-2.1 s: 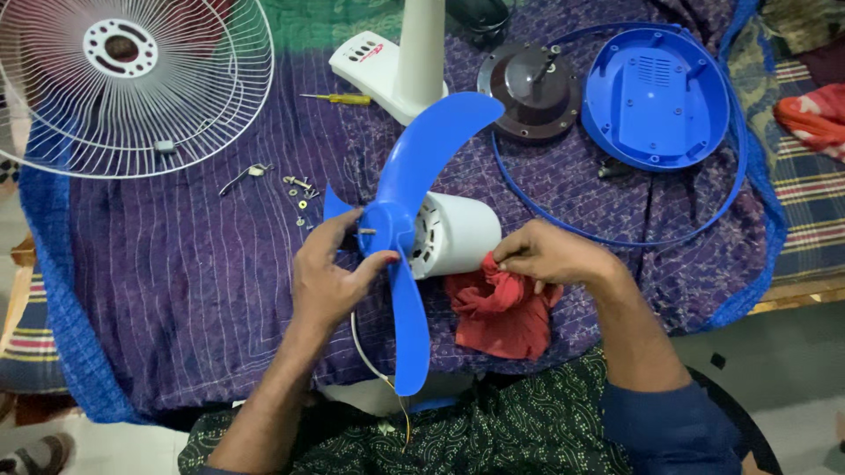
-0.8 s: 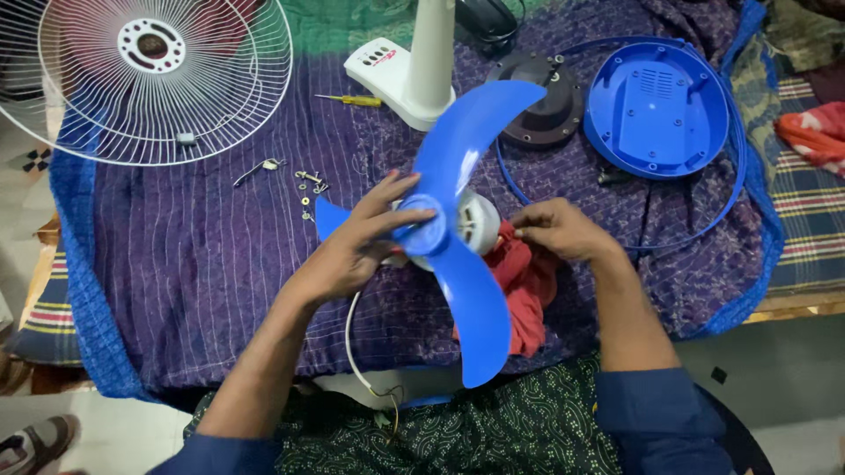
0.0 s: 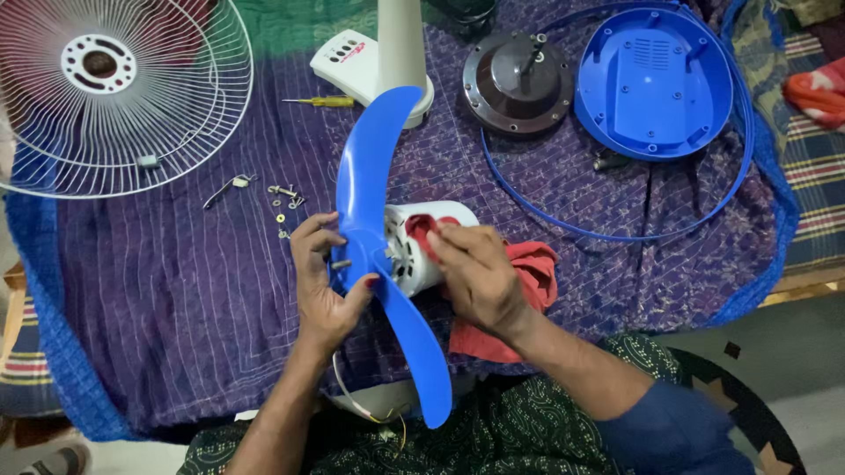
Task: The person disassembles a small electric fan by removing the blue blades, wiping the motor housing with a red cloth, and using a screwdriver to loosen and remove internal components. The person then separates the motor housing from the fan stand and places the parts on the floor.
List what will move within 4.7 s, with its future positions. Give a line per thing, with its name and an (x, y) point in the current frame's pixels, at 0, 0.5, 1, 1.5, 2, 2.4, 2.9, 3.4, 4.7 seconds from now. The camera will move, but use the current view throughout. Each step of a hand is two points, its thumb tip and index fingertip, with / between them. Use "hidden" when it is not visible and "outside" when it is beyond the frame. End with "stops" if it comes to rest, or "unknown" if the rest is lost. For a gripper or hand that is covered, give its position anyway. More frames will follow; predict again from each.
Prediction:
white fan motor with blue blades: (393, 251) (392, 252) (392, 259) (390, 266) (394, 270) (396, 273) (393, 268) (394, 263) (391, 269)
red cloth: (515, 293) (516, 273) (498, 299) (502, 304) (496, 305) (495, 299) (492, 309) (495, 307) (520, 285)
left hand: (378, 278)/(336, 233) (372, 278)/(328, 204) (375, 296)/(325, 224) (376, 316)/(328, 239) (379, 323)/(330, 249) (381, 326)/(334, 250) (379, 318)/(333, 242) stops
right hand: (443, 260)/(432, 235) (436, 293)/(425, 271) (489, 211)/(493, 198) (446, 241)/(440, 218) (445, 254)/(447, 235) (475, 203)/(478, 193) (458, 220)/(470, 220) (467, 214)/(478, 218) (412, 239)/(424, 239)

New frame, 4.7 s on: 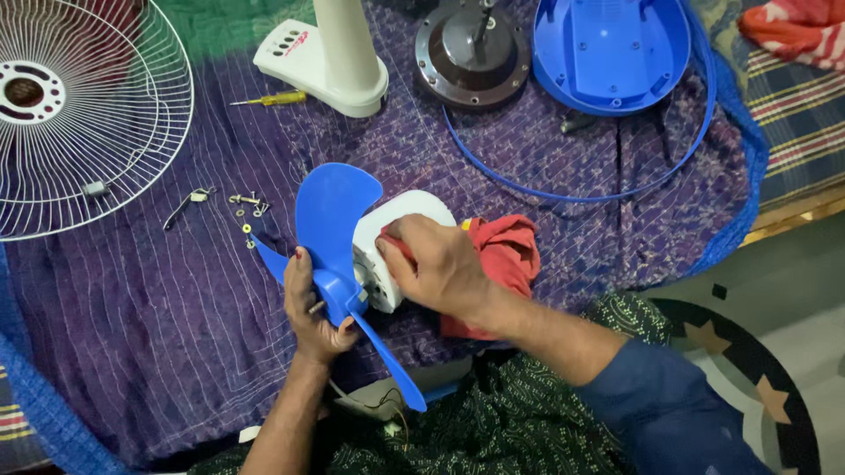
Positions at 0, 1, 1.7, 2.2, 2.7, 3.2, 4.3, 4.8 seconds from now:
red cloth: (502, 264) (477, 298) (475, 301) (478, 292) (478, 306) (488, 291) (502, 264) (478, 301)
left hand: (360, 318)/(300, 246) (370, 332)/(309, 260) (374, 333)/(313, 263) stops
right hand: (385, 234)/(397, 231) (429, 231)/(425, 213) (442, 237)/(426, 219) (436, 203)/(429, 183) (413, 232)/(406, 216) (411, 253)/(386, 243) (414, 258)/(401, 241) (438, 216)/(435, 192)

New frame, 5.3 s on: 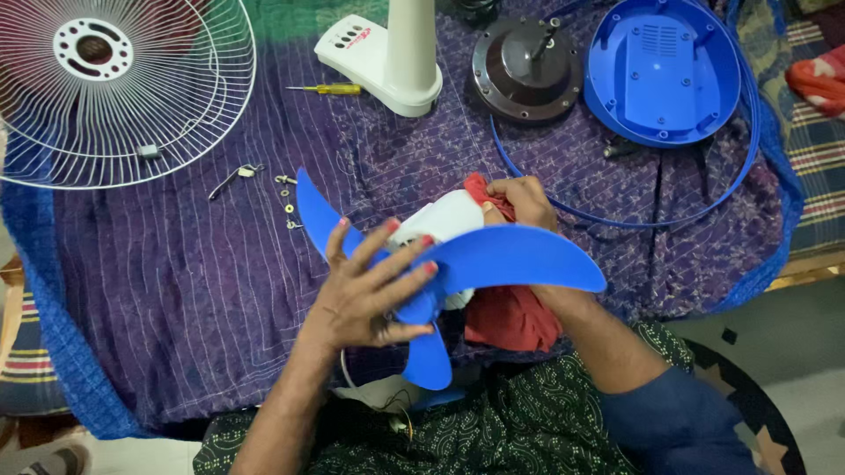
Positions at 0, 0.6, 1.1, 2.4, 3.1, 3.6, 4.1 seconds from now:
white fan motor with blue blades: (429, 270) (397, 217) (398, 216) (384, 179) (387, 184) stops
red cloth: (508, 306) (508, 301) (507, 300) (509, 288) (504, 290) (508, 300) (507, 301)
left hand: (432, 332)/(432, 263) (357, 233)/(336, 194) (347, 225)/(331, 192) (329, 196)/(315, 161) (343, 209)/(320, 172) (400, 251)/(401, 207) (392, 247)/(395, 216)
right hand: (487, 207)/(490, 189) (482, 202)/(489, 181) (478, 219)/(476, 203) (450, 235)/(479, 155) (473, 202)/(490, 150) (456, 221)/(442, 190) (457, 223)/(449, 195)

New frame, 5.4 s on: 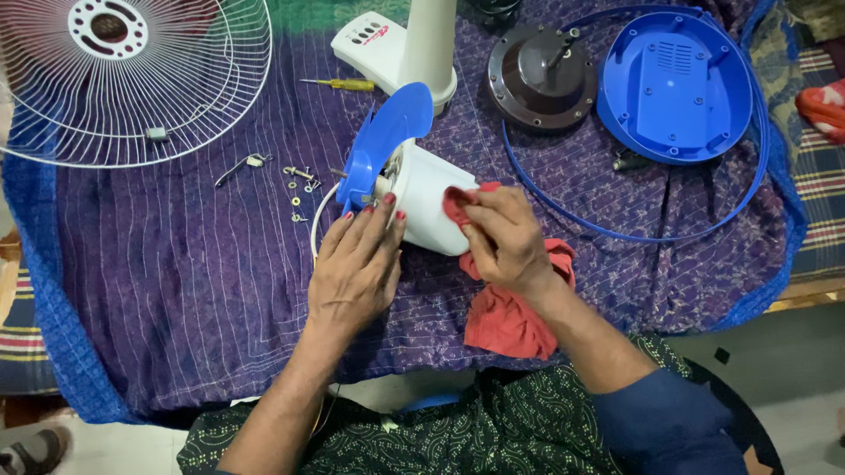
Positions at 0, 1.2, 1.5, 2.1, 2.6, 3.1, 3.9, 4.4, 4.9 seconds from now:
red cloth: (508, 309) (499, 302) (521, 279) (526, 287) (508, 286) (512, 313) (536, 308) (510, 322) (510, 289)
left hand: (395, 254)/(401, 211) (401, 262)/(401, 209) (397, 259)/(401, 212) (402, 260)/(399, 210) stops
right hand: (467, 225)/(465, 208) (425, 153)/(411, 141) (414, 196)/(421, 155) (419, 197)/(426, 157) (476, 138)/(456, 163) (480, 249)/(495, 248) (424, 265)/(455, 204) (441, 181)/(451, 148) (472, 142)/(460, 152)

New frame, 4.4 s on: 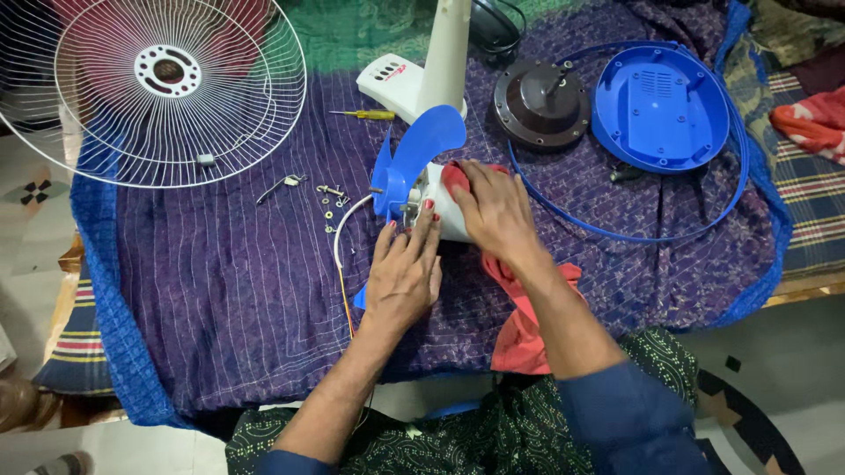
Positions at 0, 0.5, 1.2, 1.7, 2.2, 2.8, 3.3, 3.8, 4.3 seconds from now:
white fan motor with blue blades: (426, 197) (427, 195) (427, 209) (429, 219) (434, 230) (426, 243) stops
red cloth: (526, 314) (522, 294) (536, 304) (540, 305) (552, 307) (553, 315) (546, 317) (540, 315) (548, 312)
left hand: (433, 264)/(433, 220) (431, 262)/(433, 219) (411, 252)/(403, 217) (426, 265)/(399, 220) (410, 250)/(400, 216) (412, 244)/(412, 223) (415, 244)/(409, 219) (416, 248)/(422, 217) (417, 246)/(421, 221)
right hand: (458, 190)/(465, 163) (481, 162)/(470, 172) (497, 232)/(496, 195) (475, 278)/(482, 235) (475, 286)/(466, 269) (462, 260)/(455, 250) (473, 286)/(465, 274) (446, 254)/(451, 235) (468, 241)/(465, 215)

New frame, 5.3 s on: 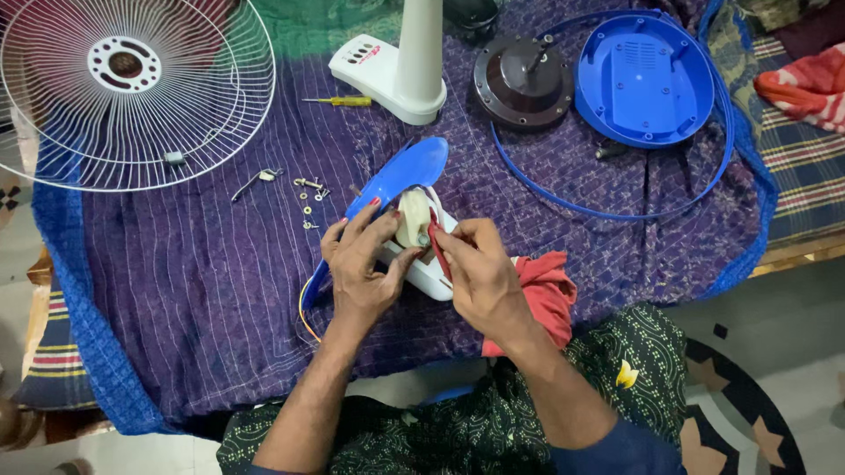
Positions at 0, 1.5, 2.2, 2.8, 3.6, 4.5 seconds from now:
red cloth: (541, 293) (545, 307) (519, 305) (519, 290) stops
yellow-handled screwdriver: (341, 100) (341, 100) (341, 100) (341, 100) (443, 123) (500, 196)
left hand: (417, 251)/(397, 224) (414, 248)/(399, 230) (411, 255)/(407, 218) stops
right hand: (449, 254)/(434, 228) (444, 253)/(446, 235) (484, 222)/(478, 203) (384, 141)/(370, 129) (451, 139)/(446, 119) (516, 194)/(500, 190)

